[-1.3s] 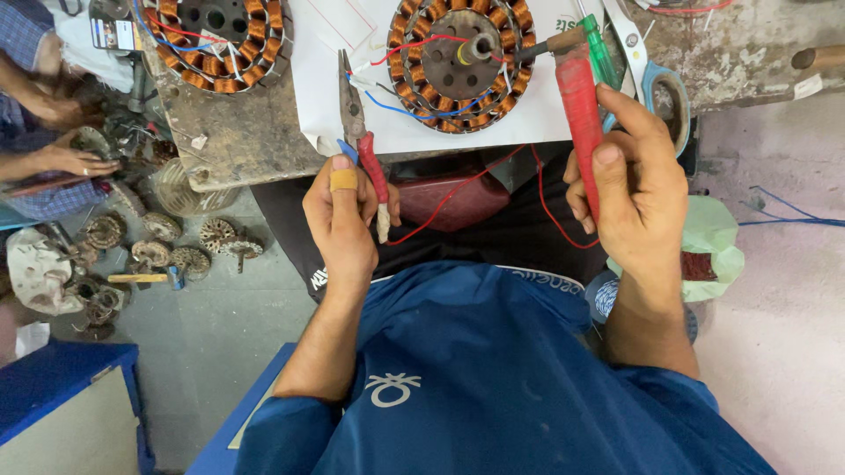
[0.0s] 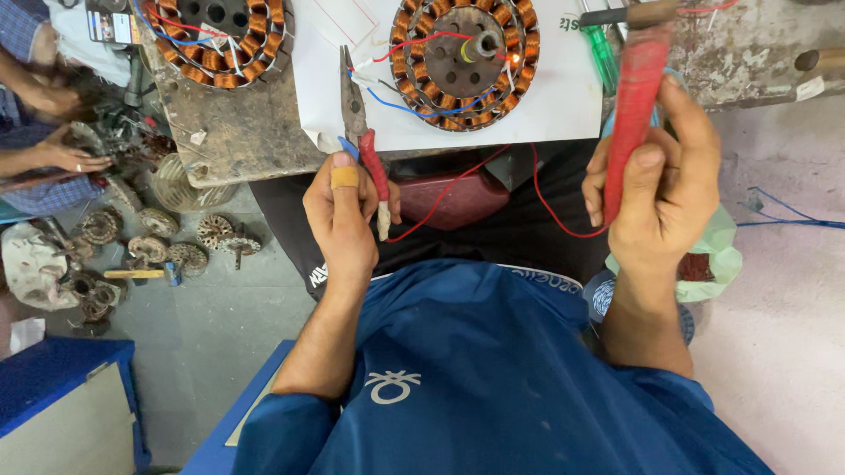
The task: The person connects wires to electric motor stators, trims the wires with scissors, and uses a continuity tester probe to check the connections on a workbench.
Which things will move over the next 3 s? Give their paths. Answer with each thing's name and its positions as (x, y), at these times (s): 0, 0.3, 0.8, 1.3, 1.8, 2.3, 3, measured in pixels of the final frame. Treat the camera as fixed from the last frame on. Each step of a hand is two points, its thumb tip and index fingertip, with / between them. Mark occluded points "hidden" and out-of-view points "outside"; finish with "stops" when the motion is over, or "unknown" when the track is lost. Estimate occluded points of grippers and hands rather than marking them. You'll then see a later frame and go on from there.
red-handled probe with black tip: (635, 106) (585, 116) (581, 117) (579, 117) (579, 117) (584, 114) (593, 150)
long-nose pliers with red and blue handles: (359, 135) (358, 134) (359, 135) (358, 134) (359, 135) (361, 135) (349, 152)
left hand: (338, 159)/(363, 196) (337, 158)/(360, 195) (338, 159)/(362, 196) (339, 159)/(361, 197) (338, 159)/(361, 198) (340, 159)/(361, 196) (331, 178)/(358, 215)
right hand: (648, 147)/(666, 96) (605, 146)/(608, 104) (602, 144)/(603, 103) (600, 144)/(602, 103) (600, 144)/(602, 103) (617, 149)/(624, 104) (598, 200)/(620, 154)

